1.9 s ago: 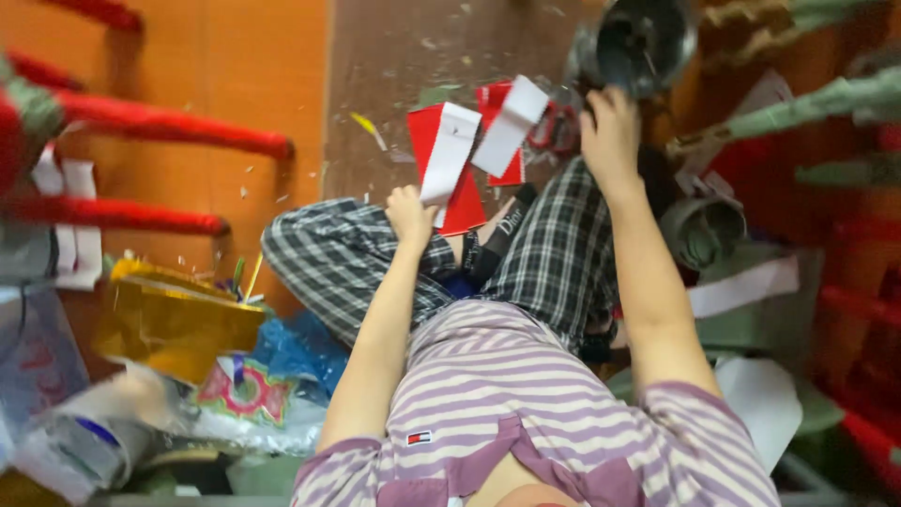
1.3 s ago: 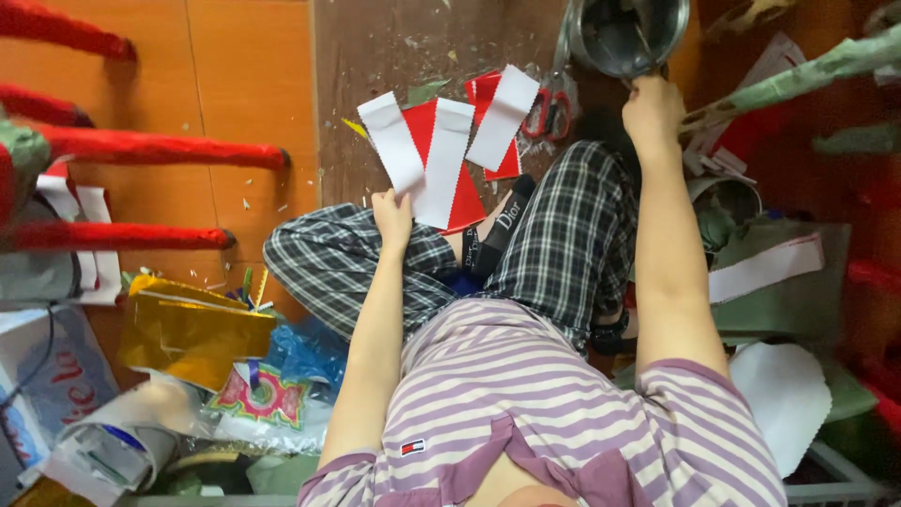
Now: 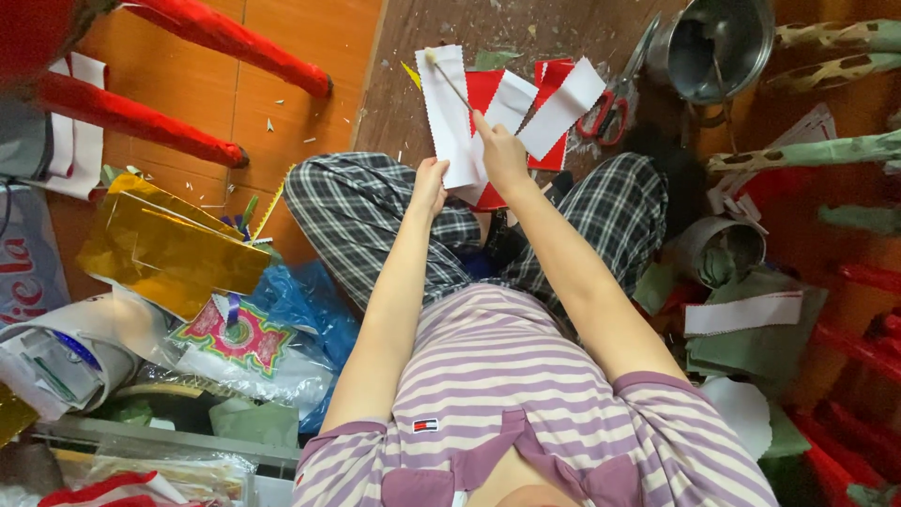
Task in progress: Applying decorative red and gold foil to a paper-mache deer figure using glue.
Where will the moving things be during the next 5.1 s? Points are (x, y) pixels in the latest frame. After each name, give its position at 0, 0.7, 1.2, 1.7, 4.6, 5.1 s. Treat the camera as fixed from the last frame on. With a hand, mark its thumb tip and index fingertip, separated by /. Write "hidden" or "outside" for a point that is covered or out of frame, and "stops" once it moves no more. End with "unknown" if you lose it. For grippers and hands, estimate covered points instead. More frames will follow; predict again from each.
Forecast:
wooden glue swab stick: (455, 90) (478, 188) (512, 145) (615, 99) hidden hidden
white-backed serrated foil strip: (448, 115) (447, 100) (458, 108) (482, 109) hidden hidden
left hand: (447, 159)/(454, 154) (435, 117)/(455, 111) (436, 106)/(455, 98) (439, 86)/(461, 69) unknown
right hand: (490, 140)/(474, 112) (510, 227)/(504, 212) (528, 207)/(527, 176) (615, 168)/(616, 145) unknown

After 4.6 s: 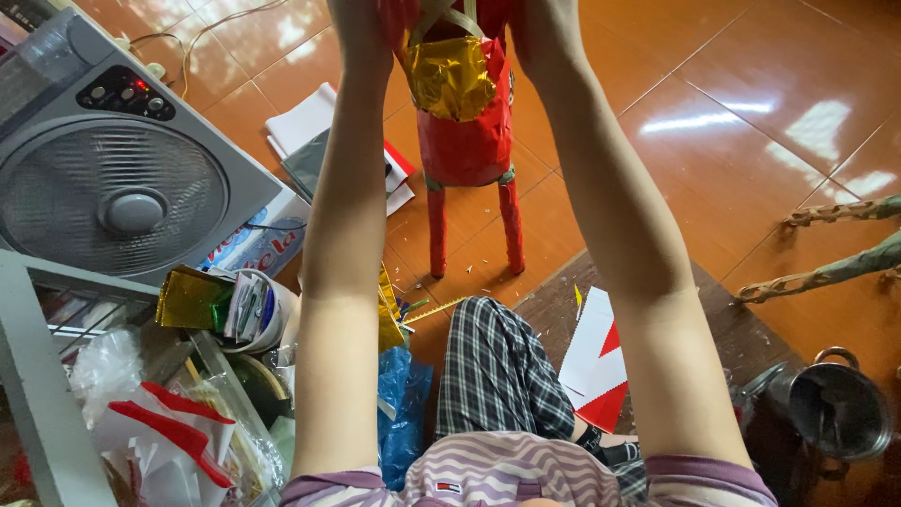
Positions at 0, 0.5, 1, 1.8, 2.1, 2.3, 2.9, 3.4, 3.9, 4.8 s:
wooden glue swab stick: hidden hidden hidden (808, 416) (784, 404) (780, 423) (600, 312) (579, 395) (603, 348) (567, 389)
white-backed serrated foil strip: (586, 338) (586, 338) (586, 338) (572, 312) (572, 310) (572, 322) (582, 324) (584, 327) (589, 325) (577, 314)

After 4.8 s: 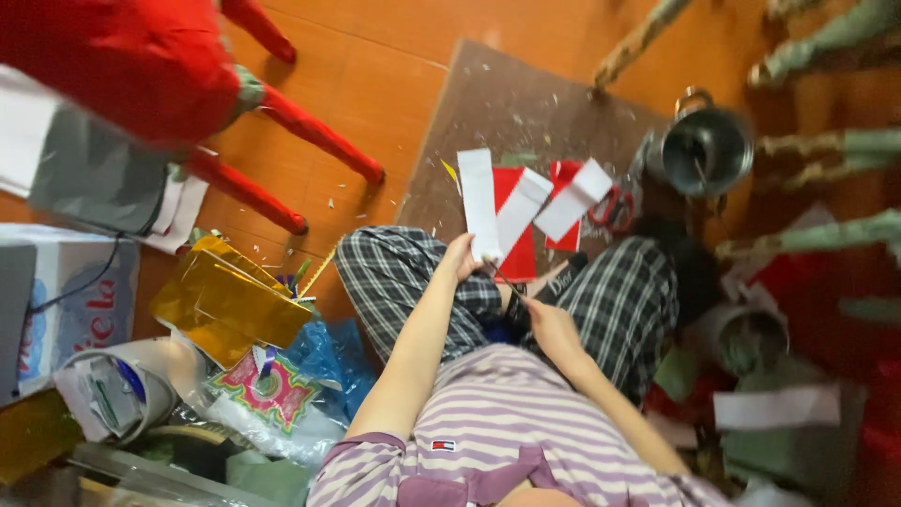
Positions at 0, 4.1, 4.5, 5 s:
wooden glue swab stick: (507, 282) hidden (685, 164) (688, 178)
white-backed serrated foil strip: (520, 210) (520, 210) (520, 210) (507, 236)
left hand: (476, 230)/(492, 230) (79, 35)/(100, 30) (459, 234)/(448, 223) (484, 261)/(470, 249)

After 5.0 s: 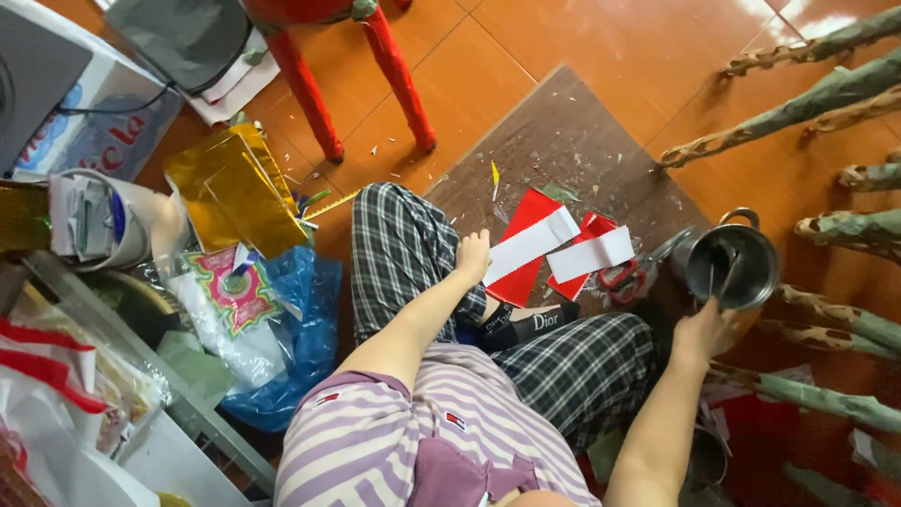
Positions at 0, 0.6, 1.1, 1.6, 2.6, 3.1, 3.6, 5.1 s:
wooden glue swab stick: (711, 279) (711, 279) (578, 180) outside outside (487, 25) (625, 262) (630, 261)
white-backed serrated foil strip: (529, 245) (527, 235) (513, 220) (478, 207) stops
left hand: (491, 258)/(484, 240) (488, 246)/(487, 243) (490, 238)/(487, 222) (402, 163)/(397, 162) (409, 168)/(402, 170) (407, 169)/(399, 172) outside (296, 71)/(318, 47)
right hand: (690, 313)/(711, 297) (695, 308)/(697, 300) (582, 252)/(577, 237) (441, 65)/(439, 42) (432, 33)/(429, 9) (508, 126)/(506, 109) (604, 307)/(600, 295) (605, 302)/(602, 286)

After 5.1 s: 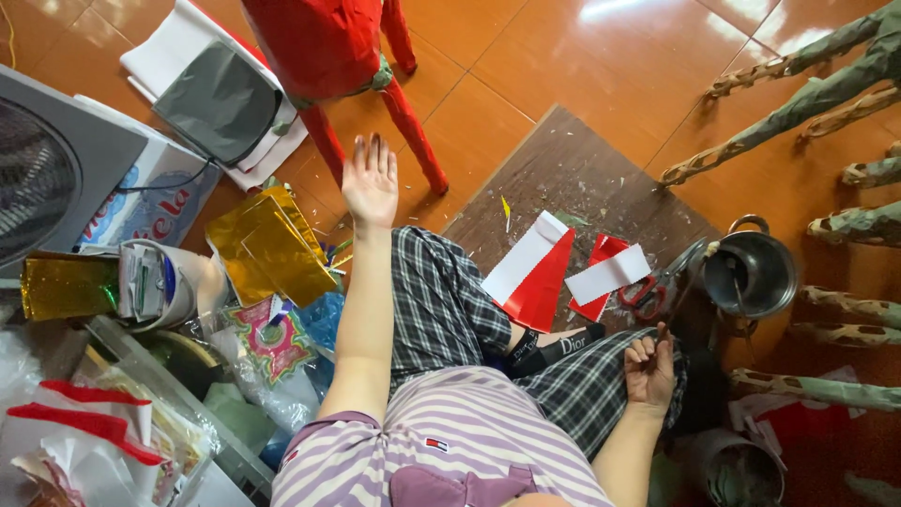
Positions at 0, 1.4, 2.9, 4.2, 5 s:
wooden glue swab stick: (687, 293) (690, 282) (686, 280) (710, 292) (728, 291)
left hand: (344, 158)/(362, 135) (394, 129)/(390, 114) (389, 96)/(294, 96) outside outside
right hand: (668, 338)/(662, 321) (665, 333)/(663, 315) (665, 331)/(662, 313) (682, 340)/(677, 322) (697, 338)/(695, 319)

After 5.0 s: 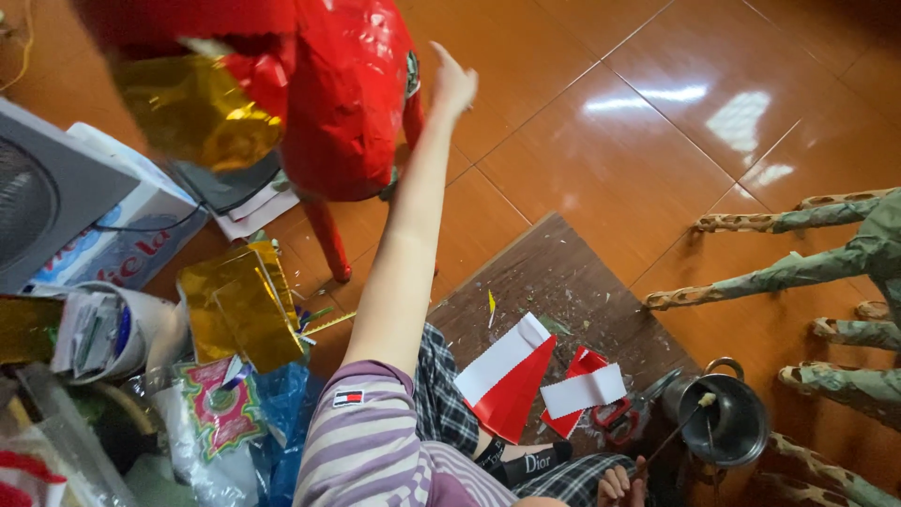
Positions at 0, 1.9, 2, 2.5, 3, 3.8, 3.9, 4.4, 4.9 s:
wooden glue swab stick: (679, 427) (652, 417) (652, 414) (651, 409) (648, 407) (653, 416) (650, 416) (655, 414) outside
right hand: (643, 471)/(644, 450) (621, 467)/(620, 445) (622, 464)/(620, 442) (622, 459)/(622, 437) (620, 456)/(619, 435) (624, 465)/(624, 444) (623, 467)/(622, 446) (633, 457)/(632, 440) (871, 402)/(871, 385)

